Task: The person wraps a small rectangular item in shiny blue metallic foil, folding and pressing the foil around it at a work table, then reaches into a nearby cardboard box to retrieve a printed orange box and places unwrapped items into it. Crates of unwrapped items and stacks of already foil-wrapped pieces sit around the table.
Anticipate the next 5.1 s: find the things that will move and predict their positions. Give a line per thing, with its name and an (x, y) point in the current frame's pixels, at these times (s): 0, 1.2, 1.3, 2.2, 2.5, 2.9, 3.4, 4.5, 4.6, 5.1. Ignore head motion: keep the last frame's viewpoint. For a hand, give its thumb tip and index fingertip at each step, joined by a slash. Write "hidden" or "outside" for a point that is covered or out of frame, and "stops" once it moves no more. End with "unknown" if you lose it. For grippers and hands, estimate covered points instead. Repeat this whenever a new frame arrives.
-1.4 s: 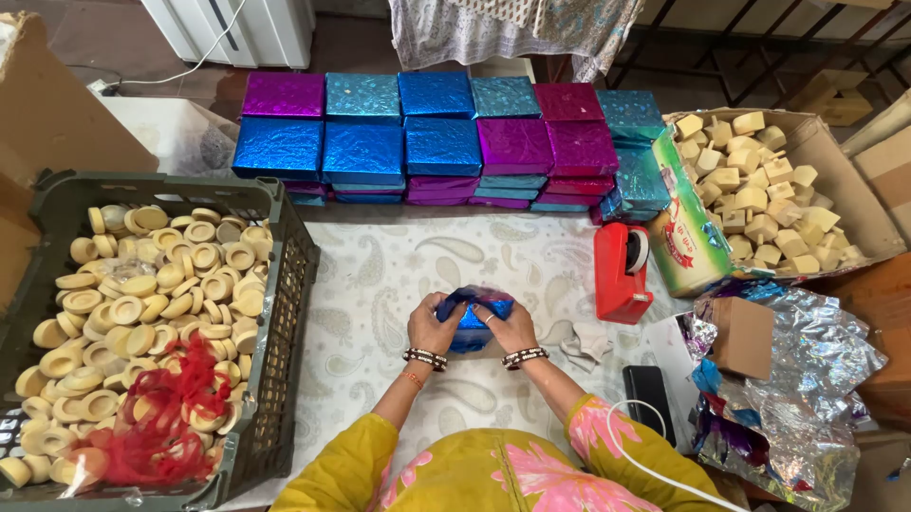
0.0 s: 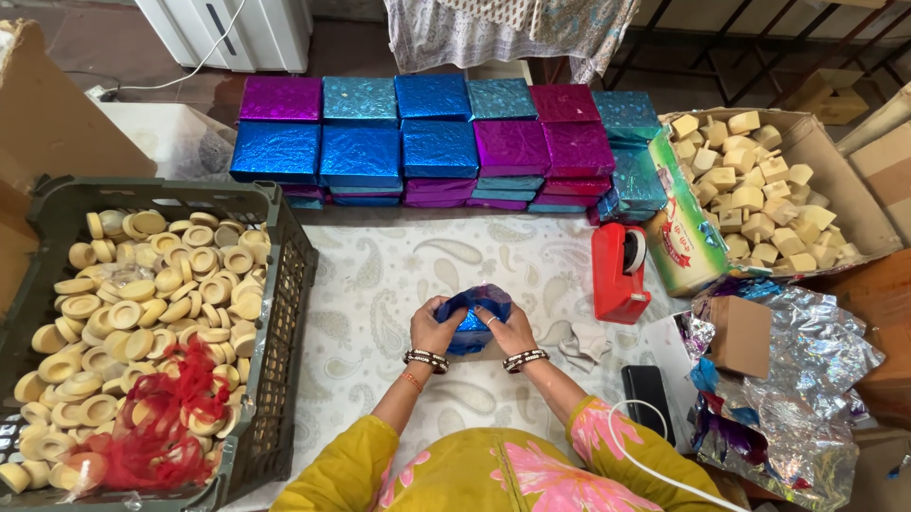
left hand: (464, 308)/(455, 308) (463, 314)/(452, 309) (464, 315)/(452, 309) (459, 312)/(451, 307) (460, 309)/(454, 295) (462, 293)/(461, 288) (462, 315)/(431, 268) (463, 310)/(450, 295) (462, 312)/(444, 294) (458, 306)/(445, 306)
right hand: (478, 310)/(480, 300) (490, 318)/(496, 316) (485, 318)/(492, 316) (488, 323)/(487, 317) (487, 322)/(488, 314) (485, 322)/(491, 311) (486, 322)/(494, 305) (481, 309)/(490, 293) (482, 307)/(489, 298) (481, 307)/(491, 300)

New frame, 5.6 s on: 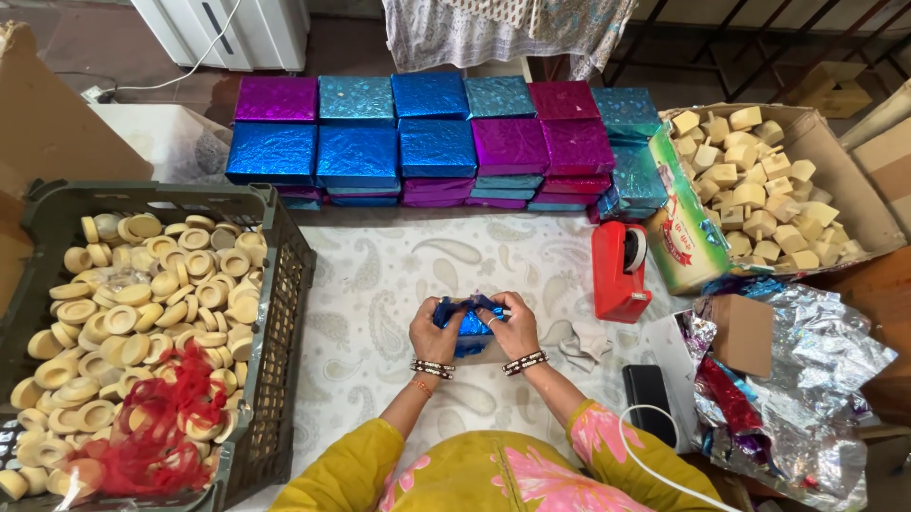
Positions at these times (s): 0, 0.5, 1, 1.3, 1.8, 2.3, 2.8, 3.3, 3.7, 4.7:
left hand: (462, 308)/(453, 303) (450, 327)/(428, 306) (448, 318)/(437, 314) (450, 315)/(438, 312) (452, 294)/(437, 299) (455, 336)/(421, 294) (465, 314)/(453, 316) (464, 313)/(455, 313) (463, 315)/(454, 318) (448, 319)/(433, 311)

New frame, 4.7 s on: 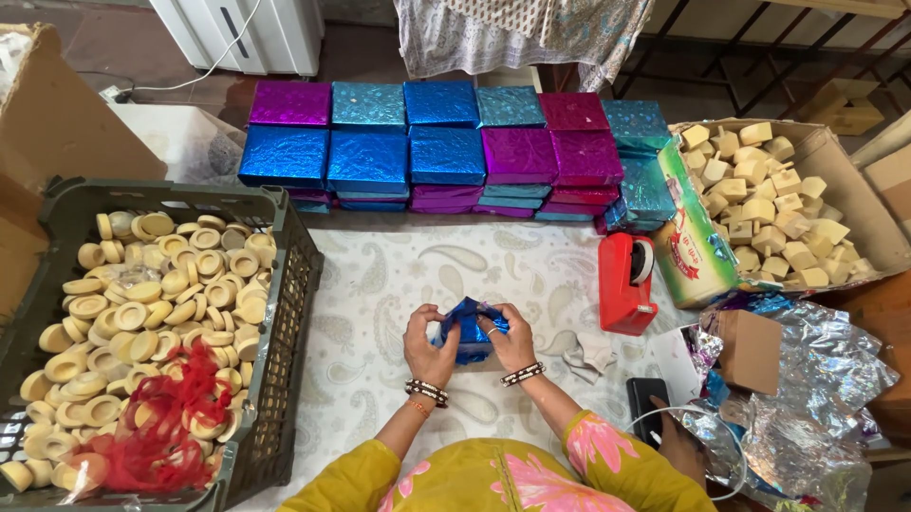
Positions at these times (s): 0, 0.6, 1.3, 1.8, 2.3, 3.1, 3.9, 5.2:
left hand: (454, 325)/(440, 317) (459, 323)/(452, 323) (460, 338)/(445, 307) (465, 319)/(456, 317) (465, 320)/(458, 321) (464, 323)/(455, 317) (460, 324)/(445, 308) (467, 331)/(457, 326)

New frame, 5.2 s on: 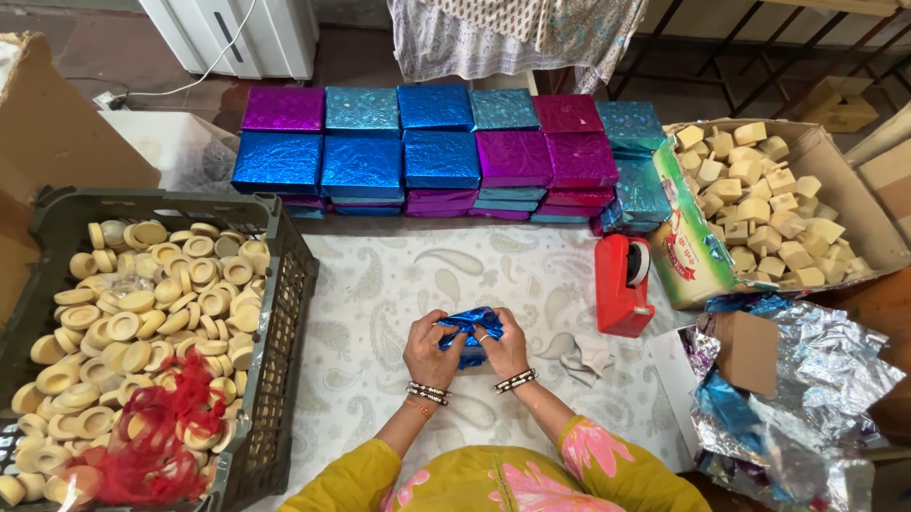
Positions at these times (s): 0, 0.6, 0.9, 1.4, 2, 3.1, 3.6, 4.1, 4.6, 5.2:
left hand: (463, 336)/(453, 331) (455, 332)/(448, 319) (456, 330)/(448, 312) (455, 335)/(451, 325) (455, 327)/(451, 317) (462, 322)/(458, 310) (464, 325)/(460, 308) (456, 327)/(457, 316) (457, 331)/(462, 319) (457, 331)/(464, 323)
right hand: (475, 327)/(482, 316) (477, 329)/(482, 317) (476, 329)/(484, 314) (474, 334)/(479, 322) (472, 327)/(480, 312) (488, 322)/(483, 308) (482, 322)/(482, 311) (483, 334)/(478, 317) (490, 338)/(480, 321) (490, 347)/(483, 319)

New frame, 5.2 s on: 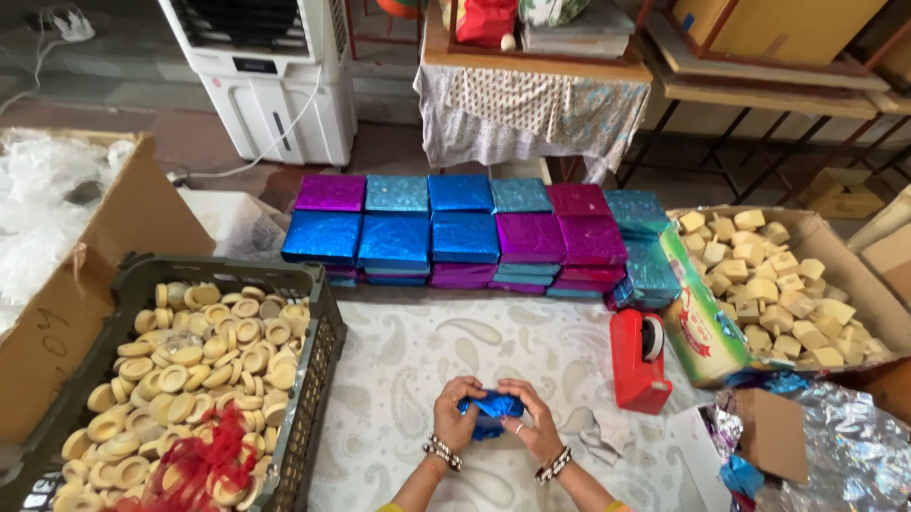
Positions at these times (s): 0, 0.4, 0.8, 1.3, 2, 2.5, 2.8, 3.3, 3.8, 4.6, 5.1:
right hand: (506, 421)/(499, 392) (512, 403)/(501, 398) (498, 414)/(500, 395) (492, 411)/(500, 395) (489, 409)/(498, 385) (495, 401)/(500, 392) (492, 402)/(497, 394) (499, 404)/(498, 395) (505, 414)/(496, 402) (503, 418)/(493, 404) (499, 418)/(491, 404)

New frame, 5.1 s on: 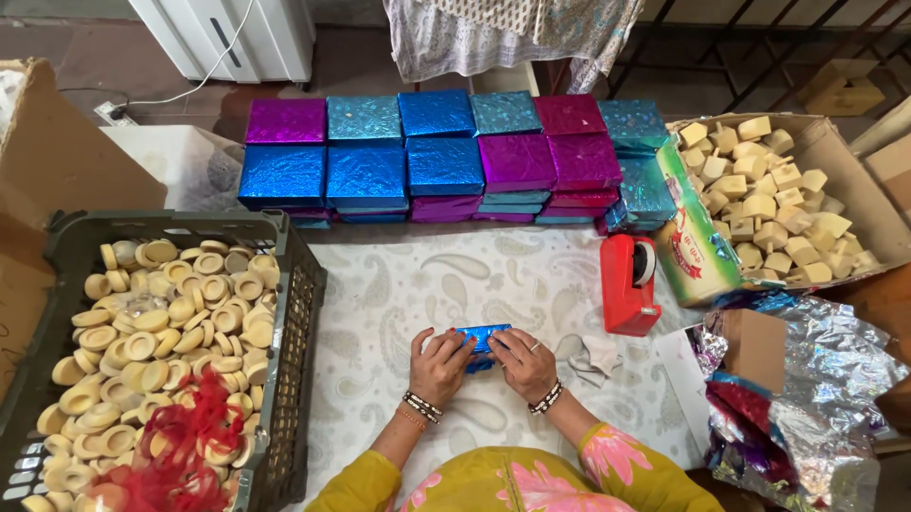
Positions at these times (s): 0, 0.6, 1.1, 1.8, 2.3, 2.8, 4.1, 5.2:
small box in shiny blue foil: (480, 347) (480, 348) (480, 350) (475, 348) (481, 347) (476, 350) (476, 351) (494, 325)
left hand: (471, 356)/(473, 340) (470, 357)/(472, 342) (470, 359)/(472, 343) (467, 357)/(472, 341) (469, 358)/(472, 343) (469, 358)/(470, 344) (468, 363)/(470, 349) (484, 331)/(489, 314)
right hand: (498, 352)/(491, 340) (499, 349)/(500, 330) (491, 347)/(489, 328) (496, 354)/(490, 344) (504, 347)/(504, 320) (496, 343)/(493, 332) (508, 368)/(489, 349) (527, 331)/(509, 313)

